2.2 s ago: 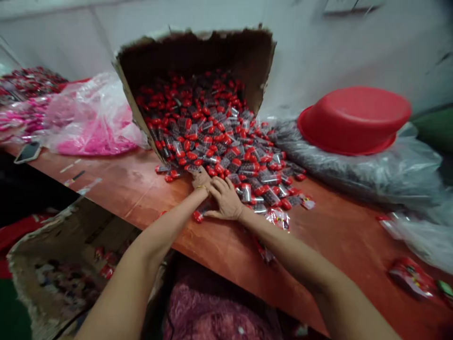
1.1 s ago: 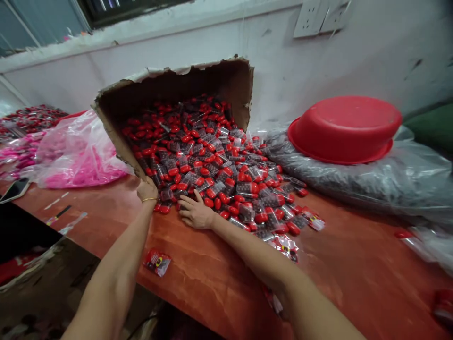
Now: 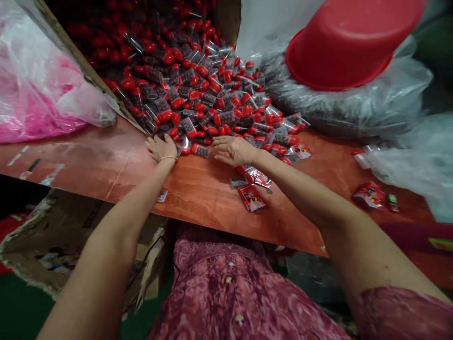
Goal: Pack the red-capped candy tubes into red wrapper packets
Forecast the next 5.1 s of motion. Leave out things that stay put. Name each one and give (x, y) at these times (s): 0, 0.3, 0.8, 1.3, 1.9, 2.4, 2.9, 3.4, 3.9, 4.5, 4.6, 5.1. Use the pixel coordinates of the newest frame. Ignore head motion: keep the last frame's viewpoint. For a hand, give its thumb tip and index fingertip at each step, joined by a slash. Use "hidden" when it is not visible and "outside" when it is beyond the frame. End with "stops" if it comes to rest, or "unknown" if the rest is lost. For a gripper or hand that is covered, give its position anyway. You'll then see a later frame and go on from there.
filled red candy packet: (161, 195) (161, 195) (161, 196) (139, 188) stops
small stack of red wrappers: (251, 197) (251, 197) (251, 196) (251, 195) (227, 183) (232, 188) (225, 183) stops
red wrapper packet: hidden hidden hidden hidden hidden (234, 180) (242, 196) (229, 190) (225, 191) (238, 200) (238, 200) (226, 190)
red-capped candy tube: hidden hidden hidden hidden hidden hidden (246, 168) (246, 168) (246, 167) (245, 210) (244, 207) (243, 202)
right hand: (215, 157)/(210, 156) (241, 181)/(239, 173) (233, 184)/(243, 176) (260, 198)/(260, 193) (234, 188)/(232, 185) (239, 189)/(237, 185) (238, 193)/(237, 205) (238, 183)/(236, 191) (244, 173)/(250, 167) (244, 213)/(247, 220) (244, 211)/(245, 217) (236, 202)/(236, 209)

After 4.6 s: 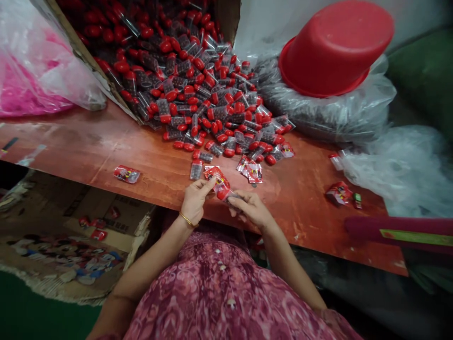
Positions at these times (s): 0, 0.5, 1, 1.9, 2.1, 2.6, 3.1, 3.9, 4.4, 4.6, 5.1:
red wrapper packet: (219, 182) (210, 174) (199, 174) (192, 178) (178, 180) (116, 185) stops
red-capped candy tube: (227, 195) (227, 190) (214, 187) (205, 185) (193, 185) hidden hidden hidden hidden hidden hidden
red wrapper packet: hidden hidden hidden hidden hidden hidden hidden (203, 177) (173, 173) (171, 174) (185, 175)
red-capped candy tube: hidden hidden hidden hidden hidden hidden hidden (199, 160) (195, 157) (193, 153) (210, 180)
left hand: (219, 177)/(212, 187) (223, 182)/(218, 182) (213, 179)/(215, 183) (207, 180)/(214, 181) (194, 180)/(201, 180) (133, 167)/(154, 168) (202, 170)/(200, 156) (207, 180)/(209, 185) (175, 169)/(175, 177) (172, 170)/(172, 180) (185, 169)/(186, 178)
right hand: (227, 199)/(228, 205) (221, 190)/(221, 198) (213, 190)/(214, 193) (205, 192)/(204, 193) (192, 191)/(201, 196) (212, 184)/(214, 175) (218, 185)/(215, 181) (210, 185)/(212, 198) (189, 157)/(205, 161) (193, 159)/(199, 156) (214, 185)/(206, 173)

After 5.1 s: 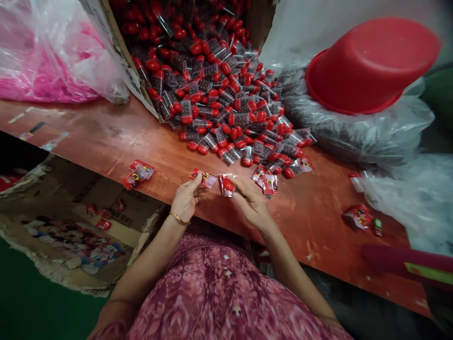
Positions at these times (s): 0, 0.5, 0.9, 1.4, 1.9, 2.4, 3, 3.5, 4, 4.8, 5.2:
red wrapper packet: (204, 178) (215, 182) (217, 180) (217, 175) (234, 176) (237, 181) (245, 181) (239, 193) (235, 188) (241, 195) (237, 184)
red-capped candy tube: (232, 187) (237, 194) (234, 198) (235, 192) (236, 191) (259, 192) (264, 191) (270, 191) (263, 190) (260, 213) (255, 208)
left hand: (205, 172)/(203, 181) (219, 178)/(215, 184) (226, 184)/(221, 187) (227, 181)/(226, 185) (226, 177)/(223, 183) (237, 175)/(227, 176) (243, 169)/(235, 178) (244, 191)/(236, 195) (236, 181)/(228, 186) (242, 187)/(236, 192) (251, 197)/(241, 190)
right hand: (233, 192)/(226, 179) (234, 201)/(234, 185) (232, 204)/(232, 187) (230, 195)/(231, 180) (233, 196)/(237, 180) (256, 195)/(263, 185) (255, 187)/(250, 184) (238, 204)/(233, 201) (259, 195)/(268, 189) (249, 219)/(249, 210) (243, 212)/(245, 202)

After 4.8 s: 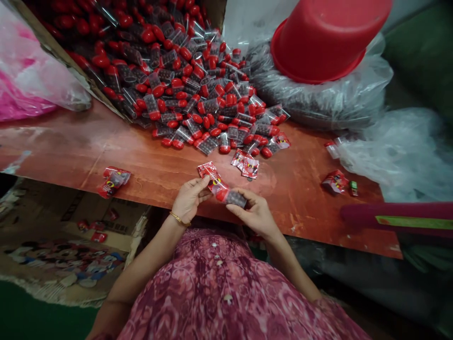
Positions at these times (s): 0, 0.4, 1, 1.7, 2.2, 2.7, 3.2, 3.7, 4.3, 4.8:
red wrapper packet: (215, 183) (209, 173) (197, 178) (192, 172) (194, 172) (149, 177) hidden hidden hidden hidden
red-capped candy tube: (231, 197) (227, 193) (217, 191) (206, 185) (205, 180) (160, 179) hidden hidden hidden hidden
red wrapper packet: hidden hidden hidden hidden hidden hidden hidden (203, 167) (191, 165) (189, 164)
left hand: (212, 176)/(211, 181) (222, 183)/(215, 179) (219, 181)/(217, 177) (208, 177)/(212, 182) (203, 177)/(208, 188) (153, 174)/(162, 177) (192, 167)/(190, 161) (198, 170)/(193, 161) (192, 165)/(194, 168) (188, 158)/(188, 165)
right hand: (226, 205)/(226, 196) (221, 199)/(222, 190) (209, 197)/(208, 186) (206, 191)/(207, 190) (203, 187)/(204, 188) (195, 184)/(201, 183) (208, 178)/(209, 167) (211, 176)/(205, 170) (196, 168)/(202, 180) (227, 145)/(217, 140)

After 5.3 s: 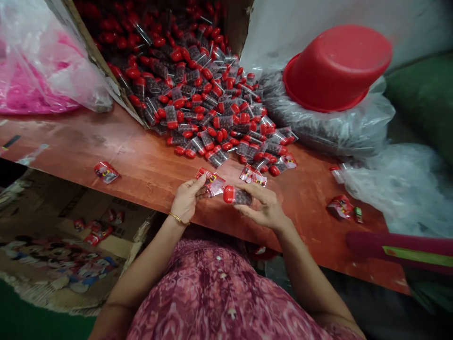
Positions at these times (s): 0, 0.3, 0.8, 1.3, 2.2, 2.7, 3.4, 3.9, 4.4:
red wrapper packet: (210, 180) (212, 184) (209, 177) (204, 178) (203, 175) (243, 197) (247, 212) (147, 191) hidden
red-capped candy tube: (237, 195) (234, 197) (228, 191) (219, 194) (218, 192) (240, 201) (243, 212) (159, 198) hidden
left hand: (209, 175)/(206, 182) (212, 179)/(209, 184) (225, 187)/(220, 185) (216, 183)/(215, 184) (209, 181)/(218, 187) (246, 206)/(247, 199) (239, 213)/(243, 203) (163, 199)/(165, 202) (170, 189)/(169, 180)
right hand: (236, 204)/(234, 186) (231, 205)/(228, 188) (223, 197)/(223, 181) (211, 197)/(213, 181) (211, 196)/(215, 181) (249, 203)/(243, 197) (242, 209)/(238, 205) (242, 189)/(238, 183) (216, 166)/(214, 161)

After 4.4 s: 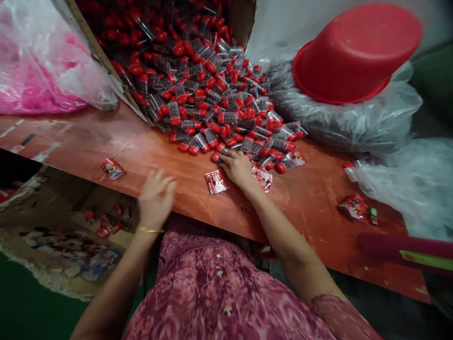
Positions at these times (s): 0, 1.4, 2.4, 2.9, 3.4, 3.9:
red wrapper packet: hidden (205, 177) (210, 177) (218, 181) (223, 186) (224, 185)
red-capped candy tube: (220, 158) (233, 169) (241, 176) (246, 197) (248, 185) (246, 181)
left hand: (172, 186)/(171, 177) (207, 180)/(208, 182) (209, 178)/(205, 184) (216, 180)/(212, 189) (219, 178)/(219, 184) (213, 180)/(215, 192)
right hand: (219, 163)/(217, 157) (213, 179)/(214, 192) (235, 183)/(240, 171) (234, 203)/(240, 193) (233, 191)/(240, 186) (237, 187)/(241, 184)

